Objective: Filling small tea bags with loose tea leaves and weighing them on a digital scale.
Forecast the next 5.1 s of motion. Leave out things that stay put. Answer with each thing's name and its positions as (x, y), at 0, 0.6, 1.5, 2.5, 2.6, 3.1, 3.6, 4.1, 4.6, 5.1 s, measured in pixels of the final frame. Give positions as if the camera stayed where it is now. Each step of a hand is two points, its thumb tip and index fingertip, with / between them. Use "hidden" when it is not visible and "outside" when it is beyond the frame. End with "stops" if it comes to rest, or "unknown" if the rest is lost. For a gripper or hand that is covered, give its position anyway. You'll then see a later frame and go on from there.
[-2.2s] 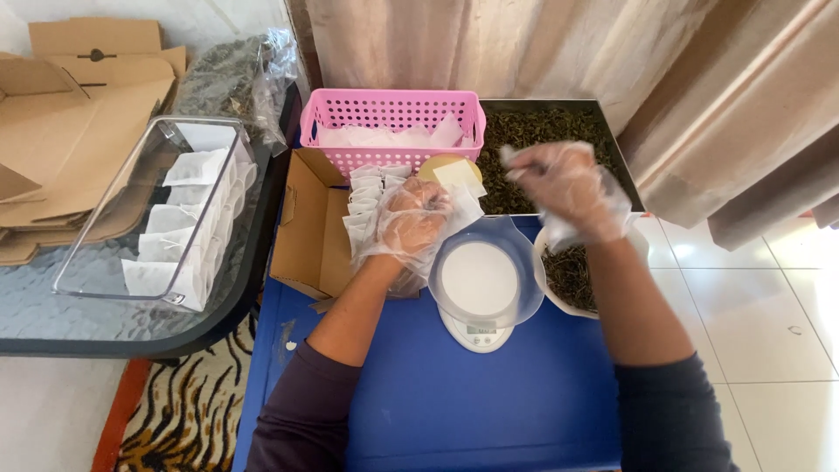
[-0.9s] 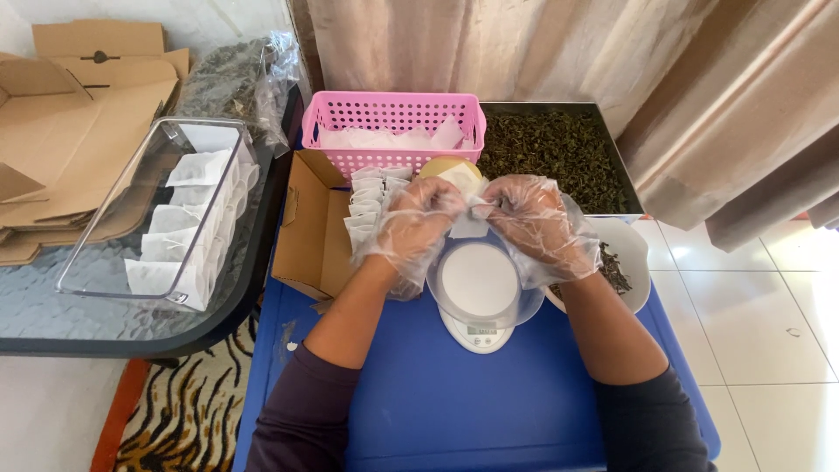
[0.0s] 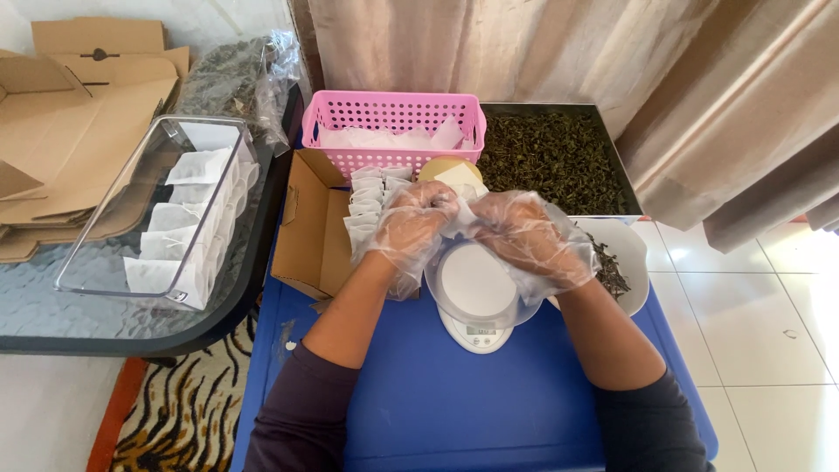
left hand: (462, 203)/(459, 203) (445, 200)/(447, 198) (437, 203)/(441, 199) (444, 203)/(446, 204) (443, 205)/(446, 206) (445, 206)/(448, 205) (450, 210)/(454, 209) (454, 203)/(455, 201) (447, 204)/(452, 197) (457, 205)/(460, 199)
right hand: (474, 226)/(475, 229) (525, 201)/(507, 195) (549, 179)/(555, 183) (504, 183)/(506, 183) (507, 179)/(510, 180) (505, 183)/(491, 176) (490, 208)/(471, 197) (475, 207)/(471, 198) (470, 198)/(466, 189) (484, 203)/(474, 195)

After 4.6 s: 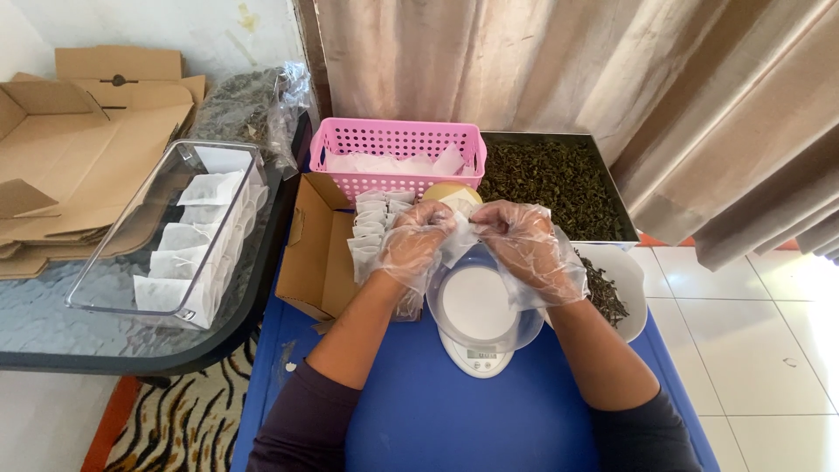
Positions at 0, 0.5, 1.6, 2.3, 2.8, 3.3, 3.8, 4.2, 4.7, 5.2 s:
small white drawstring tea bag: (459, 240) (468, 241) (471, 248) stops
left hand: (452, 227)/(457, 220) (461, 229)/(464, 223) (462, 226)/(469, 225) (463, 230)/(469, 232) (465, 240)/(468, 237) (462, 239)/(466, 239) (462, 232)/(464, 233) stops
right hand: (475, 221)/(470, 213) (488, 226)/(478, 218) (487, 233)/(472, 217) (504, 226)/(498, 218) (494, 236)/(491, 229) (490, 234)/(490, 226) stops

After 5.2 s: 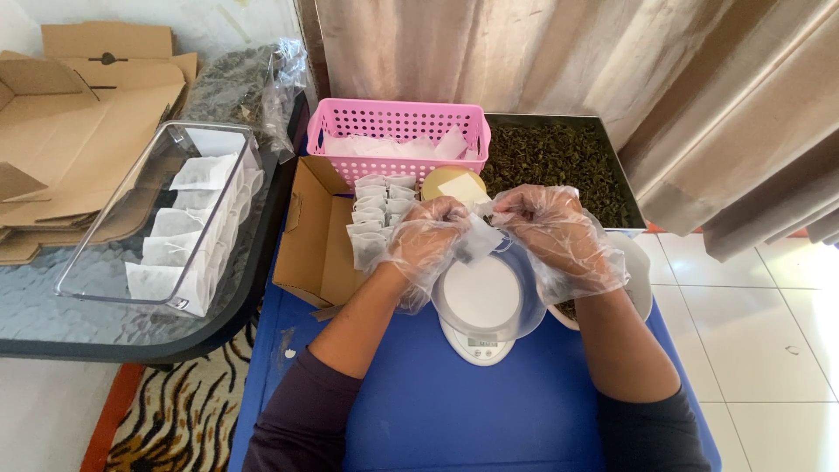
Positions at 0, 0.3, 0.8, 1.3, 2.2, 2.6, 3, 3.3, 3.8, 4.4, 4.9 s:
right hand: (496, 219)/(494, 209) (497, 221)/(495, 212) (496, 216)/(495, 208) (489, 223)/(486, 216) (502, 222)/(490, 213) (495, 225)/(488, 213) (484, 227)/(480, 218) (486, 231)/(479, 220) (498, 230)/(478, 222) (496, 233)/(487, 223) (499, 222)/(482, 212)

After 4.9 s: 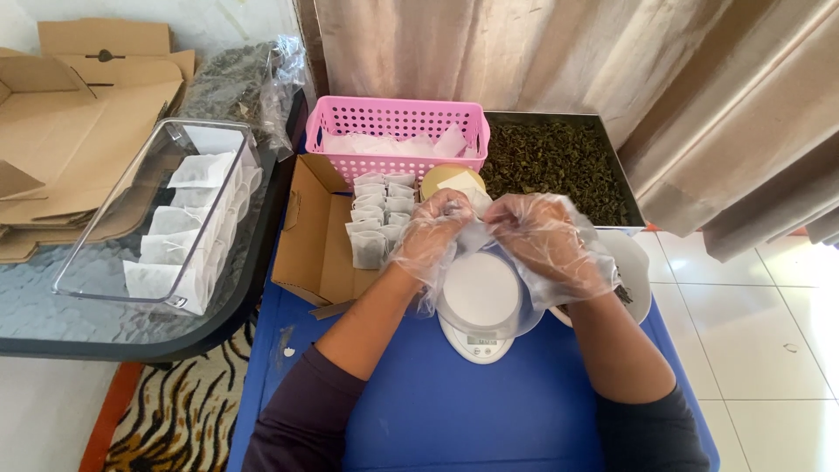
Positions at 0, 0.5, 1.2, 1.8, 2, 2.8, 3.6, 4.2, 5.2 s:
small white drawstring tea bag: (475, 236) (474, 237) (477, 243) (473, 256) (473, 256) (482, 252) (482, 253) (478, 249) (477, 244)
left hand: (472, 215)/(477, 210) (479, 215)/(484, 216) (469, 222)/(473, 219) (473, 237)/(475, 239) (472, 238)/(474, 239) (471, 226)/(474, 228) (478, 228)/(482, 228) (477, 226)/(480, 222) (473, 217)/(477, 214)
right hand: (499, 219)/(482, 210) (491, 237)/(486, 228) (567, 189)/(563, 184) (539, 199)/(535, 190) (537, 203)/(538, 201) (508, 231)/(503, 237) (509, 238)/(494, 243) (495, 234)/(490, 230) (505, 238)/(489, 229)

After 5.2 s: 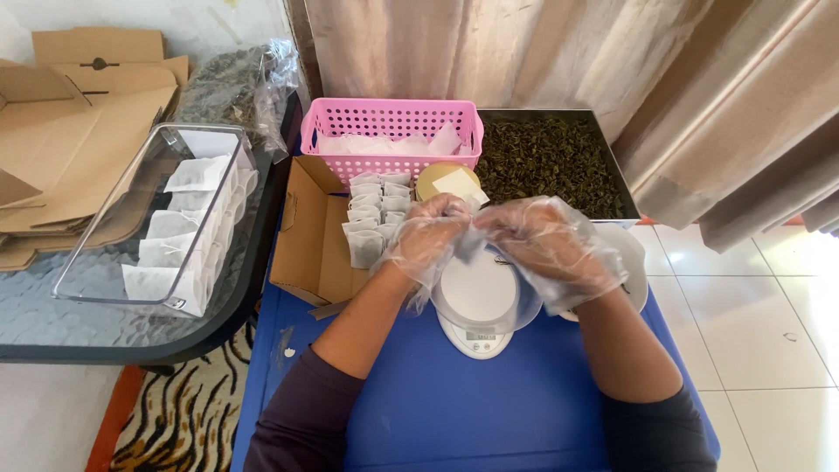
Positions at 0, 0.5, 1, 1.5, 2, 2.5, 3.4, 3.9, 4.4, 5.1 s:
left hand: (466, 214)/(469, 211) (460, 211)/(463, 207) (468, 215)/(471, 212) (470, 222)/(473, 220) (470, 223)/(473, 218) (462, 247)/(456, 218) (465, 256)/(462, 253) (454, 248)/(451, 246) stops
right hand: (495, 233)/(479, 224) (505, 251)/(500, 255) (569, 256)/(561, 251) (474, 245)/(477, 236) (476, 247)/(472, 237) (478, 234)/(475, 236) (509, 222)/(502, 223) (528, 175)/(531, 171) (528, 182)/(532, 178) (532, 177)/(532, 179)

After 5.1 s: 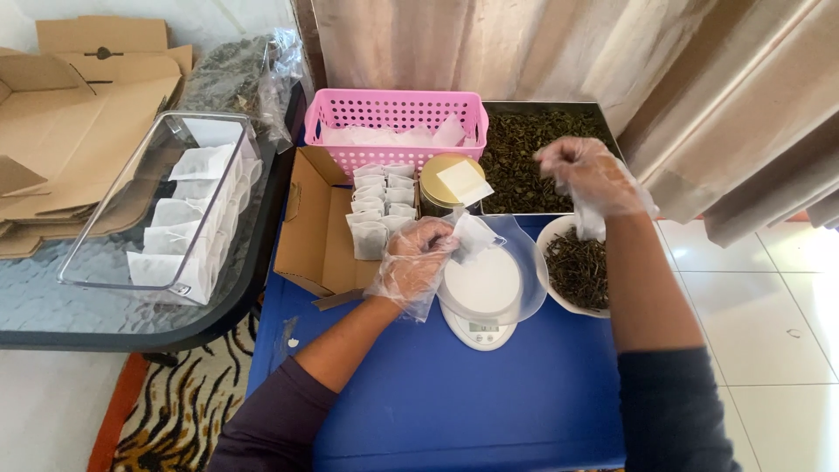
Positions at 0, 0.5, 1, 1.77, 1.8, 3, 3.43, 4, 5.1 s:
right hand: (537, 167)/(536, 170) (492, 222)/(494, 231) (491, 233)/(485, 236) (490, 229)/(479, 230) (489, 228)/(478, 228) (495, 236)/(488, 234) (490, 243)/(488, 244) (490, 235)/(485, 240) (478, 234)/(476, 230)

